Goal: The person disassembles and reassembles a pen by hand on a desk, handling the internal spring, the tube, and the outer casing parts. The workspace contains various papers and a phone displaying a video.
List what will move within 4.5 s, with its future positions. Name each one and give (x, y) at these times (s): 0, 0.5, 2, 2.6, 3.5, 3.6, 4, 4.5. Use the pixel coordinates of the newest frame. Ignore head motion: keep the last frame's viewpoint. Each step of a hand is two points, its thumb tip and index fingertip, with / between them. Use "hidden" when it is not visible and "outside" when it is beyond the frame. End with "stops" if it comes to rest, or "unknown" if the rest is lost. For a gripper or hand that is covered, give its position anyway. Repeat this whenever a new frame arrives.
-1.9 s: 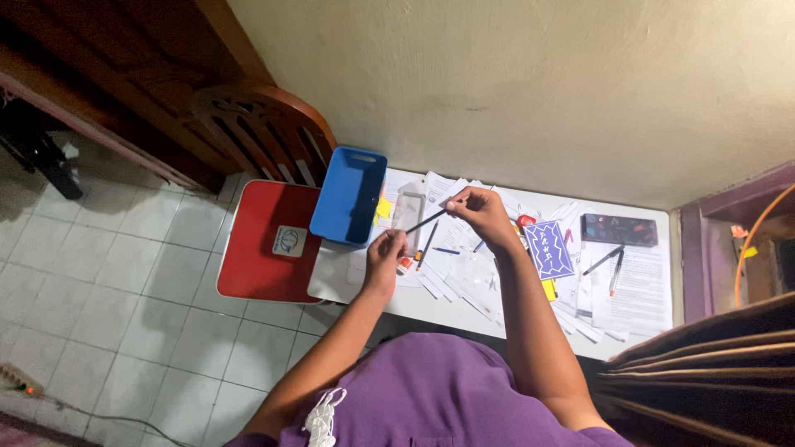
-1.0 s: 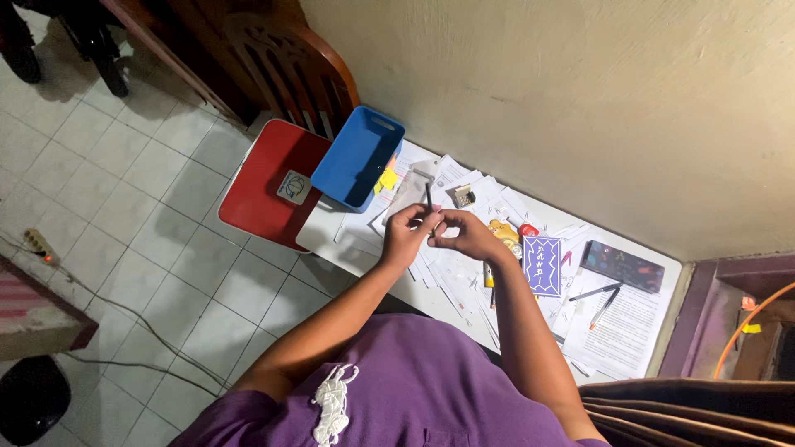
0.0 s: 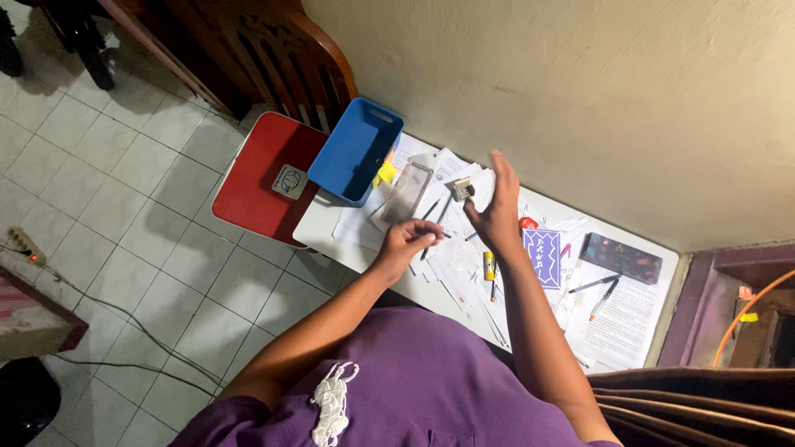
thin black pen: (429, 232) (425, 196) (438, 188) (438, 193) (432, 193) (430, 189) (432, 192) (436, 187)
left hand: (432, 238)/(439, 231) (417, 221)/(420, 207) (428, 216)/(429, 209) (426, 220)/(428, 213) (420, 220)/(431, 216) (419, 219)/(430, 217) (416, 223)/(423, 217) (416, 215)/(419, 210)
right hand: (469, 203)/(493, 157) (431, 186)/(422, 187) (435, 189)/(430, 186) (449, 168)/(444, 177) (438, 178)/(436, 178) (431, 188)/(430, 184) (436, 181)/(435, 181) (440, 185)/(442, 183)

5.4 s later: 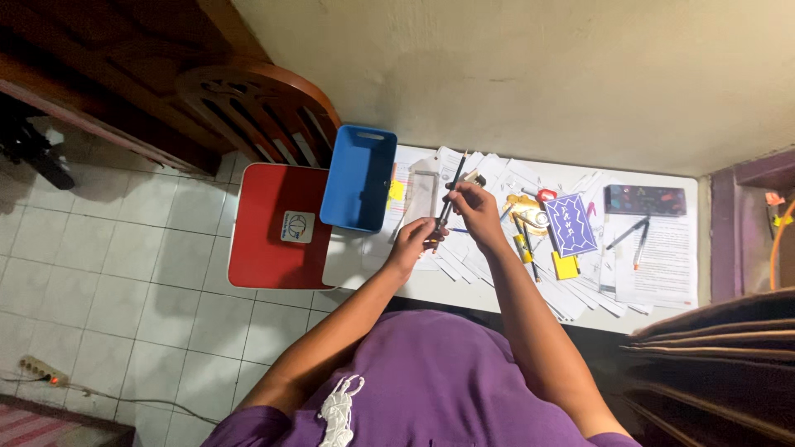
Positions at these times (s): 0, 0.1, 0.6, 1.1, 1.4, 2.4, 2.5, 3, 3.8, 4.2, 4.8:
thin black pen: (452, 189) (454, 189) (446, 201) (441, 209) (436, 214) (430, 208) (427, 209) (408, 208) stops
left hand: (431, 222)/(442, 226) (433, 226)/(444, 229) (446, 240)/(439, 238) (437, 245)/(440, 247) (437, 248)/(438, 244) (407, 248)/(403, 238) (405, 249)/(399, 233) (401, 245)/(391, 223) stops
right hand: (452, 195)/(450, 190) (452, 195)/(449, 189) (449, 217)/(444, 208) (440, 223)/(445, 223) (438, 226)/(439, 224) (429, 215)/(433, 214) (423, 214)/(428, 212) (405, 209)/(411, 205) (399, 213)/(406, 209) stops

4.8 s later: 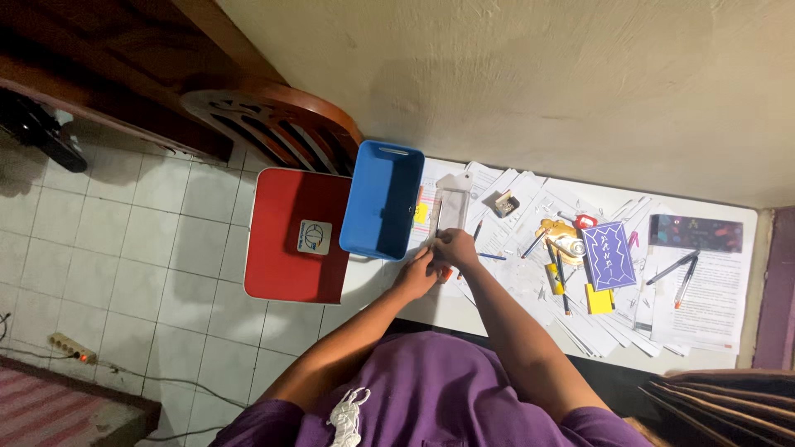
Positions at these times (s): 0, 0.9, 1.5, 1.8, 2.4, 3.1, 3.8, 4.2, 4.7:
thin black pen: (437, 221) (455, 221) stops
small black eraser with yellow sleeve: (466, 259) (466, 259) (466, 259) (466, 259) (466, 259) (470, 260) (476, 262) (486, 266) (499, 270)
left hand: (437, 272)/(433, 246) (443, 296)/(442, 294) (473, 309)/(475, 303) (499, 308)/(496, 305) (493, 290)/(489, 282) (481, 299)/(484, 293) (467, 296)/(465, 283) (494, 290)/(494, 283) (495, 287)/(496, 284)
right hand: (437, 241)/(440, 236) (509, 286)/(512, 283) (543, 321)/(552, 311) (565, 308)/(567, 304) (576, 293)/(578, 289) (496, 273)/(500, 262) (490, 274)/(494, 267) (507, 293)/(504, 284) (528, 297)/(525, 291)

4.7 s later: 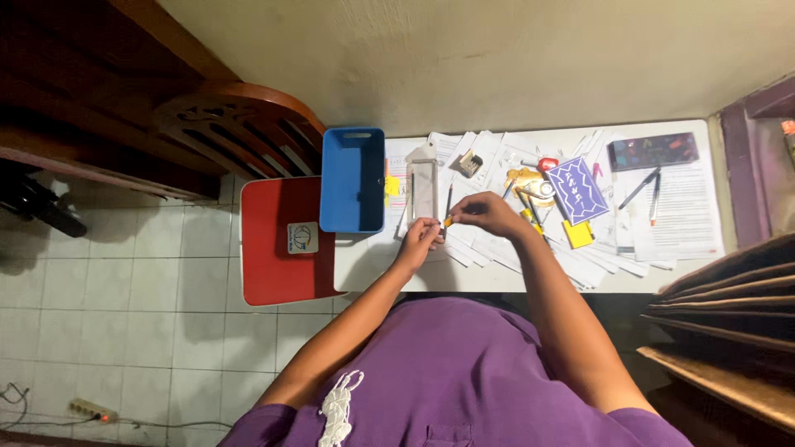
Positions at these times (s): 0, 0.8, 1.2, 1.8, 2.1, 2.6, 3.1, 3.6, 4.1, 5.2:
small black eraser with yellow sleeve: (447, 222) (462, 223) (462, 217) (456, 209) (452, 210) (454, 209) (454, 216) stops
left hand: (436, 227)/(438, 225) (468, 223)/(467, 229) (465, 219)/(467, 223) (459, 212)/(455, 211) (453, 213)/(451, 212) (446, 215)/(446, 217) (452, 219)/(454, 217) stops
right hand: (457, 219)/(455, 216) (472, 221)/(471, 219) (473, 216)/(472, 214) (474, 210)/(474, 207) (468, 215)/(468, 210) (471, 211)/(469, 207) (470, 216)/(465, 211) stops

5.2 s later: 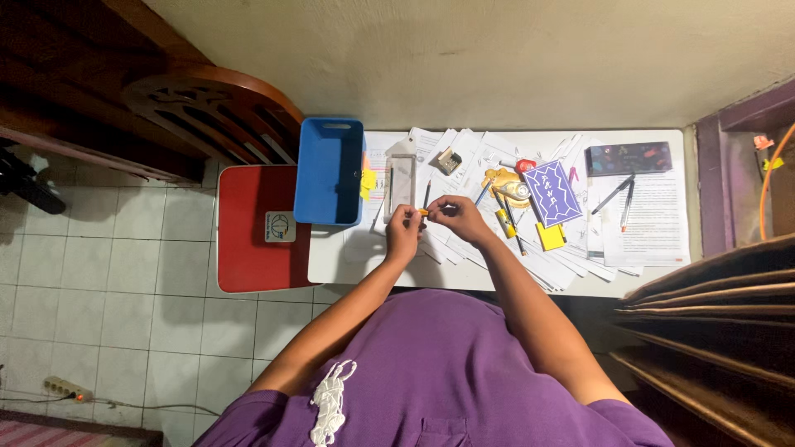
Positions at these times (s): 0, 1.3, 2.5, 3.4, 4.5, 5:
small black eraser with yellow sleeve: (424, 212) (445, 204) (419, 200) (402, 216) (439, 163) (454, 156)
left hand: (419, 213)/(417, 214) (415, 214)/(415, 210) (422, 205)/(423, 194) (405, 230)/(403, 215) (440, 172)/(439, 158) (445, 157)/(456, 153)
right hand: (432, 215)/(431, 212) (453, 205)/(447, 200) (431, 209)/(428, 187) (413, 230)/(417, 215) (444, 176)/(450, 158) (460, 173)/(467, 155)

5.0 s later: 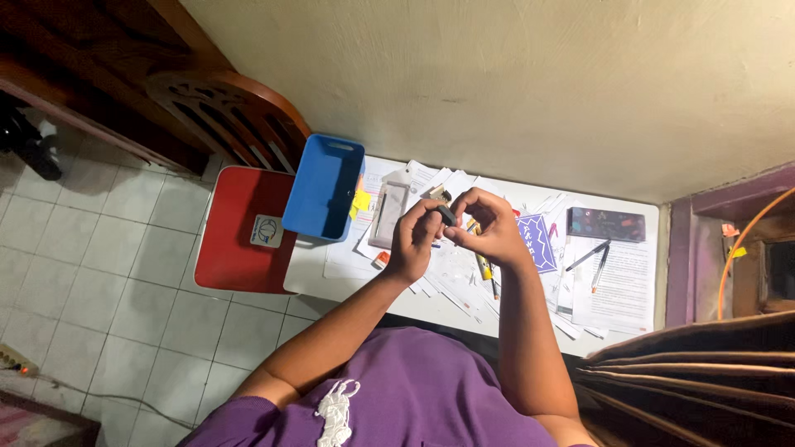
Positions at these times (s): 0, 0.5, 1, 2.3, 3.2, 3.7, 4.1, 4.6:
small black eraser with yellow sleeve: (446, 215) (432, 226) (426, 222) (414, 216) (408, 212) (393, 216) (383, 213) (370, 218)
left hand: (437, 215)/(448, 211) (423, 221)/(442, 227) (409, 218)/(422, 222) (405, 215)/(406, 228) (404, 214)/(407, 209) (383, 207)/(399, 209) (379, 203)/(394, 209) (370, 202)/(386, 215)
right hand: (448, 233)/(458, 216) (435, 242)/(427, 215) (418, 238)/(426, 218) (419, 219)/(414, 210) (415, 225)/(410, 206) (407, 213)/(407, 210) (377, 228)/(376, 199) (364, 233)/(363, 201)

